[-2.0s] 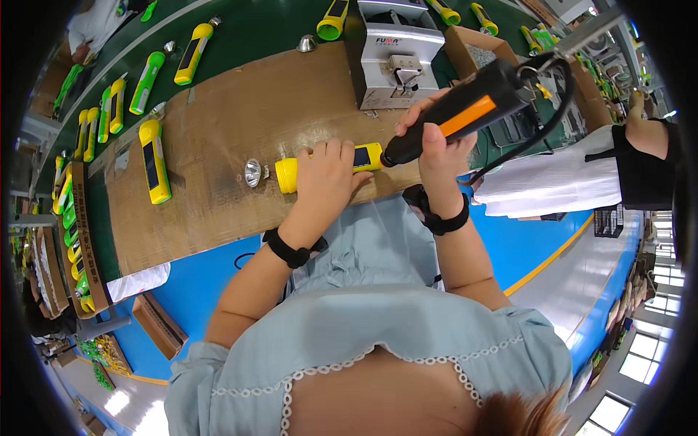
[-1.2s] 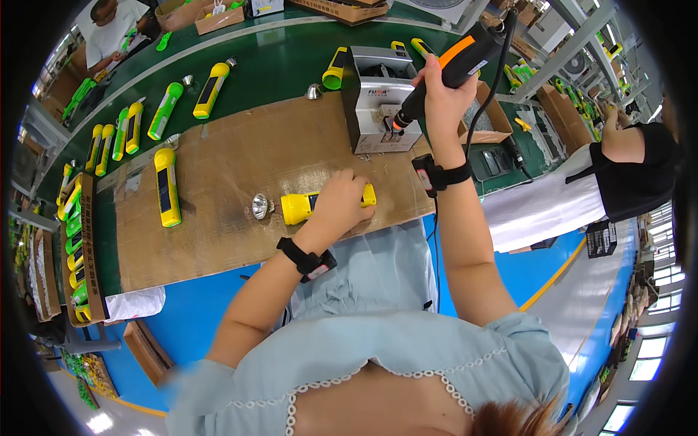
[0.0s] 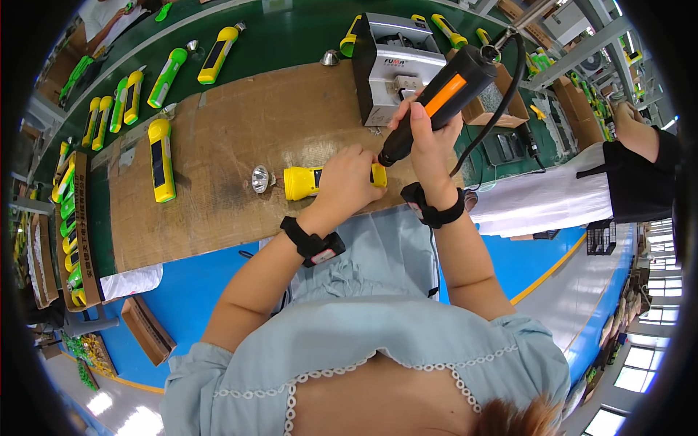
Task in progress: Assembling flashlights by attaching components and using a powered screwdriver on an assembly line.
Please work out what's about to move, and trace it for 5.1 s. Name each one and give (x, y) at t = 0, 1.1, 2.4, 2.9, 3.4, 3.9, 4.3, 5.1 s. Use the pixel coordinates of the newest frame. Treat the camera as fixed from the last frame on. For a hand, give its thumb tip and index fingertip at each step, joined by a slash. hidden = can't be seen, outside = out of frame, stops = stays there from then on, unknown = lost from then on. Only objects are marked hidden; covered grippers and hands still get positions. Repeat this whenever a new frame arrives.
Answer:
black and orange electric screwdriver: (438, 104) (479, 87) (396, 135) (472, 121) (471, 44) (429, 92) (389, 87) (378, 90)
left hand: (381, 189)/(372, 163) (343, 188)/(335, 162) (345, 195)/(336, 163) (344, 193)/(335, 163) (339, 195)/(332, 164) (335, 195)/(330, 165) (337, 195)/(332, 166) (331, 197)/(326, 165)
right hand: (411, 101)/(419, 91) (472, 73)/(473, 66) (351, 166)/(364, 118) (501, 120)/(473, 75) (456, 25)/(467, 28) (428, 82)/(415, 59) (369, 90)/(366, 71) (351, 110)/(356, 81)

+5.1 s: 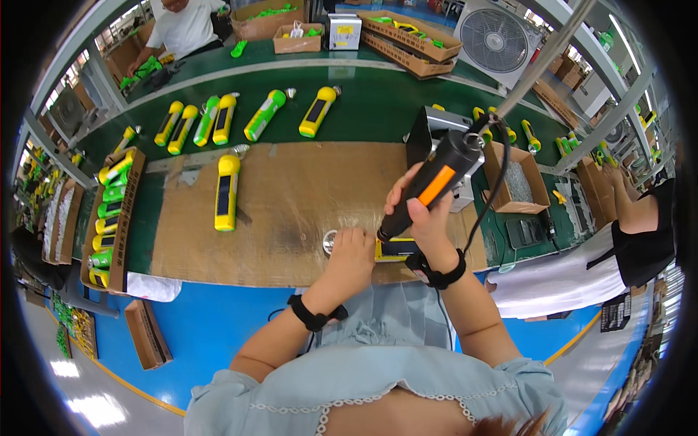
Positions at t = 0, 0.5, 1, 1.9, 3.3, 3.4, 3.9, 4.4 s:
black and orange electric screwdriver: (431, 185) (508, 261) (512, 259) (503, 149) (502, 188) (504, 212) (499, 226) (499, 213)
yellow solar flashlight: (378, 249) (365, 195) (400, 111) stops
yellow solar flashlight: (317, 111) (317, 111) (320, 106) (332, 215) (394, 242) (393, 241) (395, 242) (392, 235)
green and yellow flashlight: (264, 114) (264, 114) (264, 114) (306, 195) (294, 202) stops
left hand: (371, 263)/(373, 235) (353, 224)/(338, 203) (313, 126)/(292, 116) (313, 239)/(300, 217) (406, 252)/(403, 228) (406, 251)/(404, 227) stops
right hand: (410, 199)/(414, 175) (491, 268)/(499, 244) (496, 265)/(504, 245) (500, 130)/(505, 133) (492, 182)/(492, 169) (492, 216)/(492, 192) (478, 233)/(487, 208) (490, 229)/(492, 194)

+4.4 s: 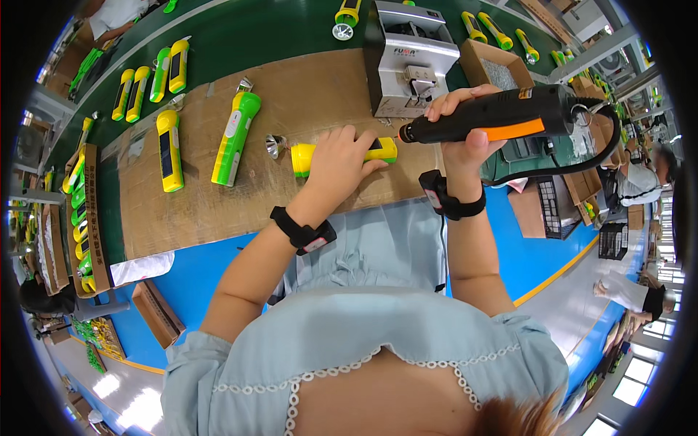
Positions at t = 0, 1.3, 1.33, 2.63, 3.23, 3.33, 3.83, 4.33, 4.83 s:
black and orange electric screwdriver: (487, 116) (471, 124) (468, 125) (489, 37) (475, 96) (466, 94) (444, 90) (514, 57) (482, 48)
yellow solar flashlight: (344, 155) (340, 176) (340, 177) (341, 176) (340, 177) (341, 177) (338, 173) (339, 178) (329, 182)
left hand: (383, 165)/(372, 140) (384, 180)/(387, 160) (385, 180)/(387, 160) (389, 178)/(386, 154) (388, 176)/(384, 153) (389, 176)/(385, 154) (391, 176)/(384, 152) (389, 179)/(386, 152) (321, 195)/(314, 169)
right hand: (476, 137)/(475, 92) (456, 146)/(452, 101) (452, 146)/(450, 104) (466, 20)/(477, 23) (463, 95)/(458, 73) (450, 91)/(448, 73) (421, 93)/(418, 79) (504, 36)/(511, 36) (470, 31)/(470, 32)

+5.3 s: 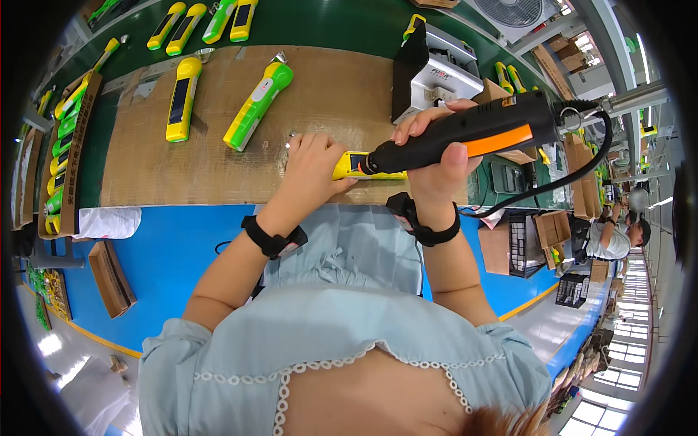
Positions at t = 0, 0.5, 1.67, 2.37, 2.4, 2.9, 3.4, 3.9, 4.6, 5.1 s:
black and orange electric screwdriver: (464, 133) (446, 132) (439, 92) (464, 127) (467, 129) (442, 130) (456, 140) (433, 134) (500, 135) (515, 84)
yellow solar flashlight: (356, 165) (350, 166) (357, 139) (355, 157) (354, 159) (345, 166) (346, 164) (341, 164) (360, 162) (381, 161)
left hand: (351, 181)/(347, 153) (350, 182)/(347, 152) (355, 164)/(334, 144) (356, 174)/(343, 150) (356, 176)/(342, 151) (350, 182)/(344, 153) (351, 176)/(347, 152) (348, 181)/(345, 154) (336, 185)/(343, 154) (332, 181)/(351, 155)
right hand: (455, 148)/(451, 99) (439, 145)/(435, 102) (439, 127)/(419, 68) (482, 164)/(449, 99) (489, 163)/(456, 99) (441, 160)/(426, 99) (478, 165)/(449, 103) (414, 161)/(416, 106) (523, 157)/(497, 103) (503, 68)/(518, 72)

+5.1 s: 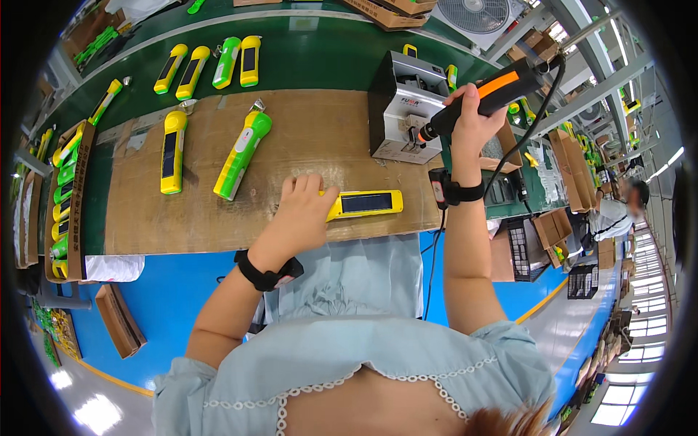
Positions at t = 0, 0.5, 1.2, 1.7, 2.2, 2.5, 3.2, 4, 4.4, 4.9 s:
black and orange electric screwdriver: (482, 98) (459, 133) (405, 124) (389, 117) (506, 166) (481, 175) (485, 213) (483, 107) (468, 109) (478, 164)
yellow solar flashlight: (350, 204) (349, 205) (337, 203) (336, 203) (319, 204) (330, 99) (375, 68) stops
green and yellow solar flashlight: (227, 62) (227, 62) (227, 62) (227, 62) (227, 62) (227, 62) (233, 56) (270, 146) (253, 154) (253, 154)
yellow solar flashlight: (250, 60) (250, 60) (250, 60) (250, 60) (250, 60) (250, 60) (254, 63) (283, 152) (298, 164) (347, 214)
left hand: (319, 220)/(333, 193) (326, 219)/(330, 189) (337, 218)/(331, 187) (331, 217)/(329, 187) (309, 239)/(293, 211) (335, 133)/(305, 115) (252, 84)/(234, 73) (277, 187)/(260, 178) (292, 196)/(277, 170) (357, 238)/(357, 210)
right hand: (467, 84)/(484, 84) (463, 127)/(448, 104) (380, 127)/(382, 107) (360, 132)/(358, 112) (522, 190)/(495, 140) (465, 190)/(469, 157) (465, 218)/(474, 196) (471, 90)/(486, 89) (463, 90)/(464, 86) (464, 172)/(465, 143)

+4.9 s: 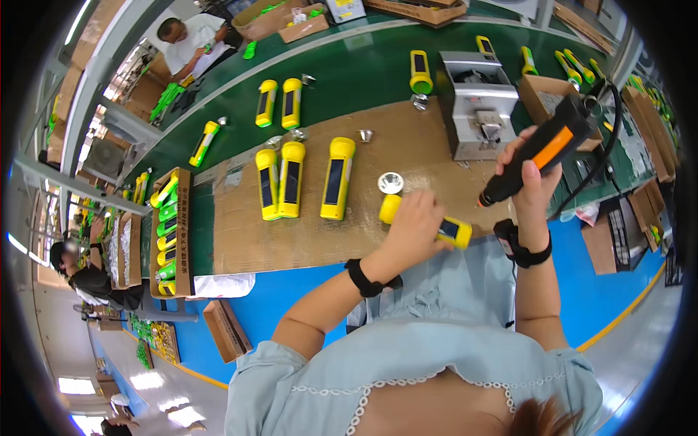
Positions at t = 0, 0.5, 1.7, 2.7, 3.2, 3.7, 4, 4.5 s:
black and orange electric screwdriver: (540, 150) (542, 155) (533, 139) (524, 133) (516, 154) (544, 137) (545, 81) (540, 126)
yellow solar flashlight: (425, 221) (427, 205) (426, 196) (421, 186) (420, 205) stops
left hand: (446, 242)/(442, 215) (451, 214)/(436, 191) (450, 204)/(437, 178) (451, 190)/(453, 174) (454, 214)/(457, 185) (459, 212)/(456, 188) (462, 210)/(457, 187) (461, 221)/(457, 202)
right hand: (525, 162)/(524, 130) (517, 171)/(517, 135) (512, 158)/(506, 120) (507, 153)/(501, 115) (490, 174)/(492, 144) (546, 146)/(534, 112) (528, 71)/(537, 60) (532, 117)/(524, 100)

